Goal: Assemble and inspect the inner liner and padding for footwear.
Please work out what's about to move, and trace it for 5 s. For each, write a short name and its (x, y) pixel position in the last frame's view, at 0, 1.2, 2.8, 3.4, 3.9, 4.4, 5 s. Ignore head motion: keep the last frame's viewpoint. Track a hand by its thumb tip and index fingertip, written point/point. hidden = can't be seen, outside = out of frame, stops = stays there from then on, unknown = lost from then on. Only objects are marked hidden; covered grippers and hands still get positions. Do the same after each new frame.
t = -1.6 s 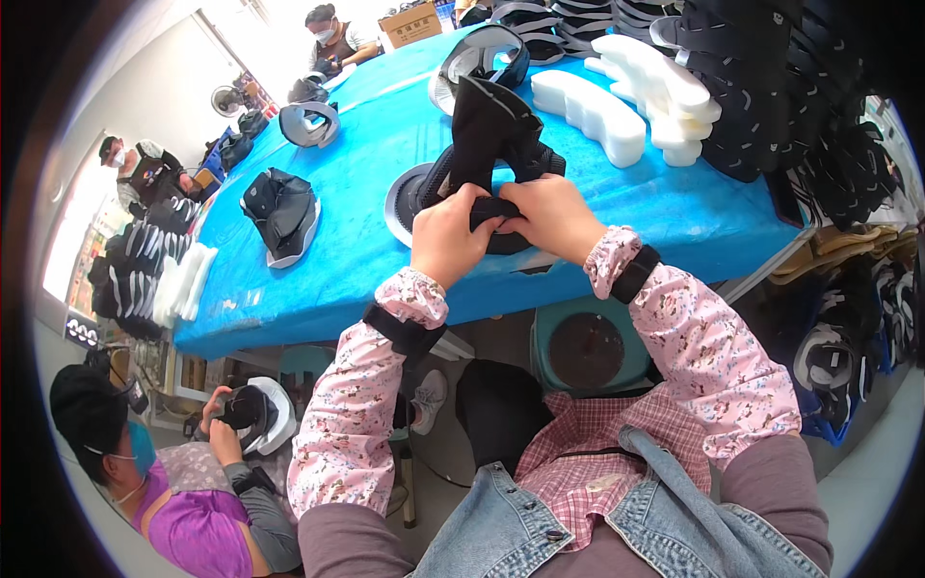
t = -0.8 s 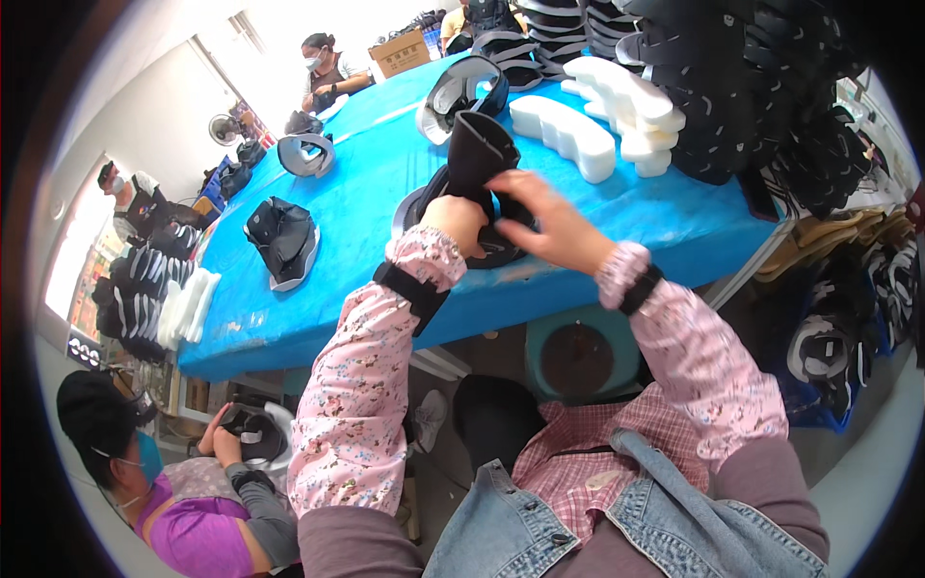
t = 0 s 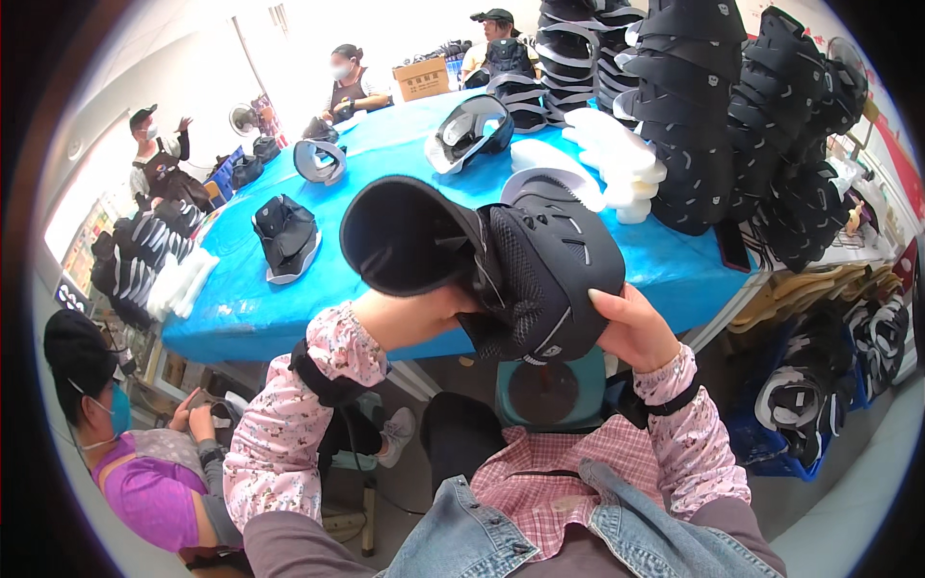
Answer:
black shoe upper with padded liner: (532, 272) (591, 257) (680, 205) (574, 276) (578, 276) (571, 287) (574, 283)
left hand: (454, 309)/(488, 302) (530, 209)/(538, 125) (500, 249)/(503, 236) (524, 265)/(547, 238) (508, 200)/(512, 190) (559, 199)/(549, 173) (537, 192)/(522, 181)
right hand: (596, 285)/(559, 268) (692, 277)/(644, 251) (731, 280)/(725, 249) (666, 285)/(624, 259) (667, 305)/(626, 287) (697, 279)/(633, 254) (669, 295)/(626, 256)

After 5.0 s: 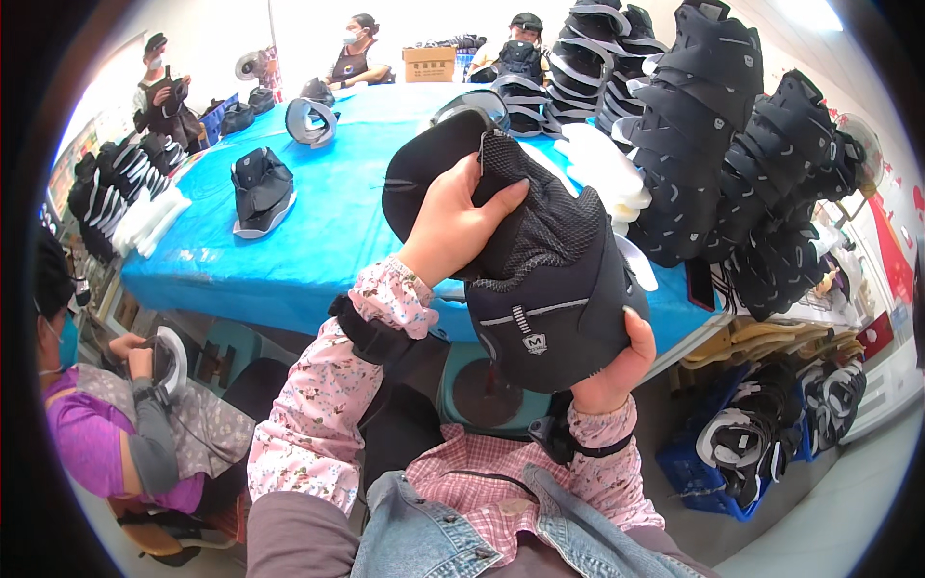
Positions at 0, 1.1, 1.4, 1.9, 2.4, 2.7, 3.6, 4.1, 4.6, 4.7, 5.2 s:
black shoe upper with padded liner: (546, 282) (575, 285) (581, 272) (593, 257) (592, 262) (579, 259) (435, 242) (434, 224) (427, 225) (429, 230) (434, 234)
left hand: (527, 185)/(514, 172) (575, 215)/(554, 214) (535, 166)/(521, 167) (576, 300)/(553, 245) (565, 322)/(550, 270) (565, 297)/(549, 235) (422, 252)/(404, 229) (434, 257)/(429, 237) (416, 263)/(417, 239) (410, 262)/(412, 237) (400, 275)/(401, 252)
right hand: (639, 311)/(603, 264) (627, 351)/(588, 292) (642, 325)/(621, 278) (622, 302)/(616, 259) (601, 310)/(615, 258) (595, 302)/(600, 254) (490, 339)/(477, 332) (448, 198)/(420, 185) (446, 270)/(447, 244) (447, 273)/(455, 251) (431, 277)/(435, 255)

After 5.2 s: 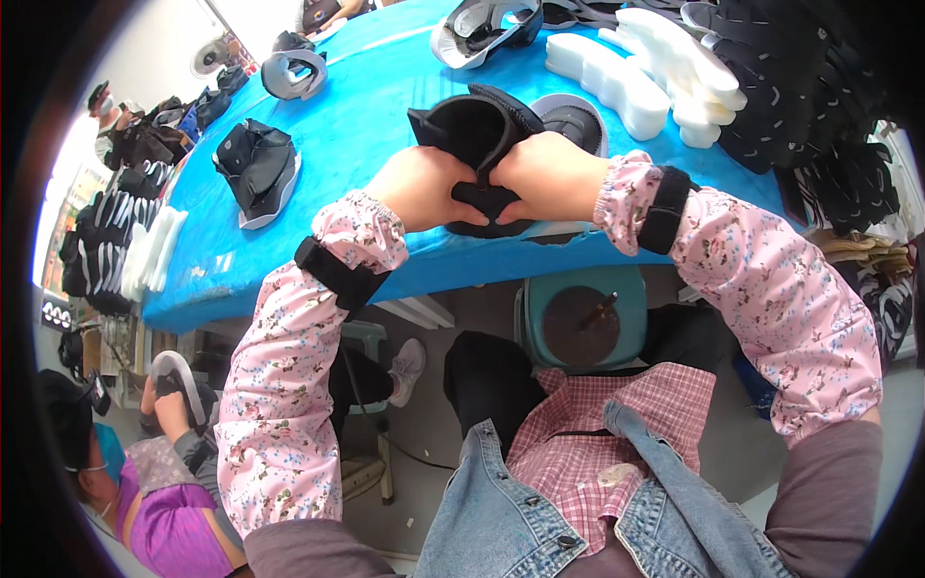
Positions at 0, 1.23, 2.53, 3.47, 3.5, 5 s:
black shoe upper with padded liner: (503, 159) (487, 149) (502, 158) (487, 170) (485, 168) (533, 162)
left hand: (471, 220)/(462, 190) (489, 249)/(491, 217) (471, 233)/(481, 232) (458, 226)/(457, 218) (455, 227)/(455, 219) (495, 191)/(487, 189)

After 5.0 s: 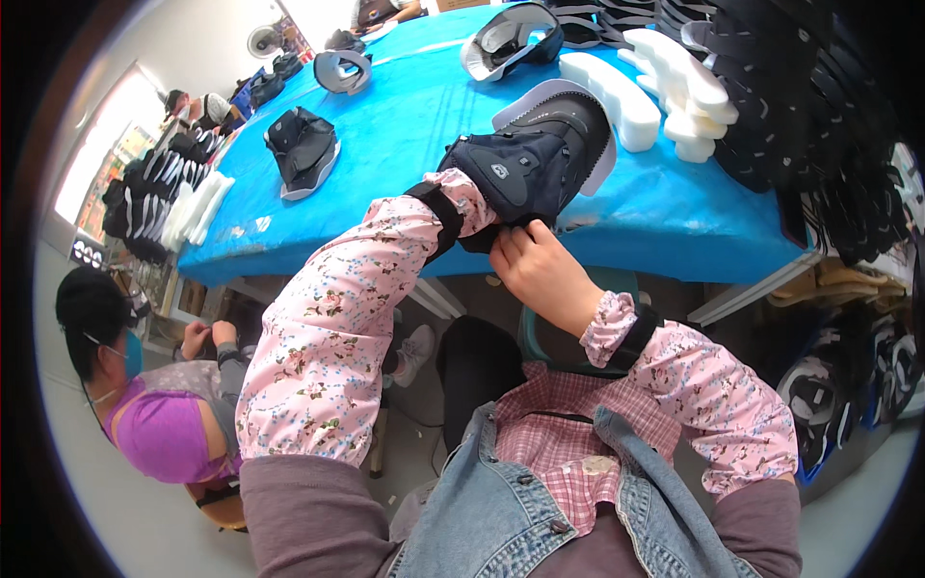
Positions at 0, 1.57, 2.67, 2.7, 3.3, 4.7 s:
black shoe upper with padded liner: (528, 166) (514, 152) (504, 478) (508, 479) (561, 464) (570, 439)
left hand: (499, 191)/(492, 189) (475, 197)/(473, 196) (467, 443)/(470, 406) (468, 444)/(469, 406) (548, 473)/(540, 439) (559, 453)/(548, 426)
right hand: (514, 261)/(507, 246) (506, 239)/(510, 238) (548, 475)/(552, 413) (544, 473)/(550, 413) (607, 392)/(603, 391) (535, 405)/(577, 412)

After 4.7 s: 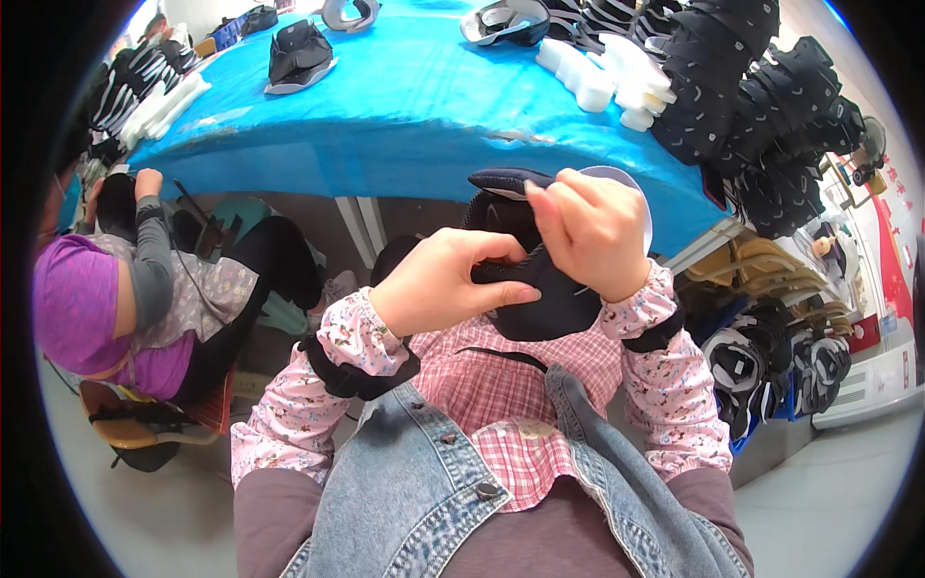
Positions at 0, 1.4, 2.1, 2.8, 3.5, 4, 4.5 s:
black shoe upper with padded liner: (542, 260) (443, 163) (452, 178) (520, 220) (517, 227) (510, 239) (495, 179)
left hand: (523, 296)/(509, 272) (302, 157)/(336, 130) (282, 160)/(317, 131) (393, 134)/(445, 140) (446, 137)/(470, 153) (425, 143)/(439, 147) (423, 42)/(435, 63)
right hand: (525, 188)/(557, 210) (642, 214)/(654, 179) (636, 192)/(629, 181) (538, 209)/(572, 154) (569, 225)/(568, 195) (648, 220)/(645, 208) (607, 175)/(616, 184)

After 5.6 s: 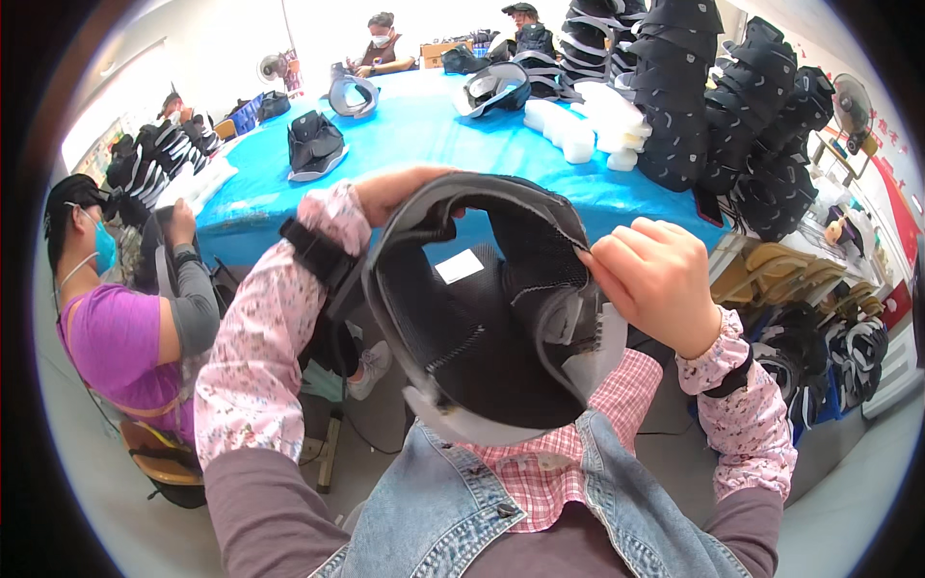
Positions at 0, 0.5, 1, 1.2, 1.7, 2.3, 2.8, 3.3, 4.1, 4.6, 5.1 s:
black shoe upper with padded liner: (491, 303) (512, 383) (533, 395) (538, 395) (519, 386) (519, 385) (522, 388) (512, 392) (526, 395) stops
left hand: (463, 190)/(479, 193) (511, 289)/(524, 288) (529, 302)/(541, 304) (531, 304)/(543, 310) (518, 306)/(530, 296) (517, 294)/(527, 299) (513, 314)/(535, 307) (510, 311)/(527, 303) (518, 301)/(525, 284) (527, 312)/(534, 297) (537, 313)/(522, 298)
right hand: (596, 259)/(614, 260) (525, 314)/(512, 282) (530, 358)/(533, 355) (554, 302)/(560, 291) (560, 304)/(550, 282) (546, 301)/(556, 293) (542, 294)/(556, 289) (545, 340)/(564, 302) (554, 314)/(562, 304) (558, 325)/(561, 316) (558, 319)/(573, 315)

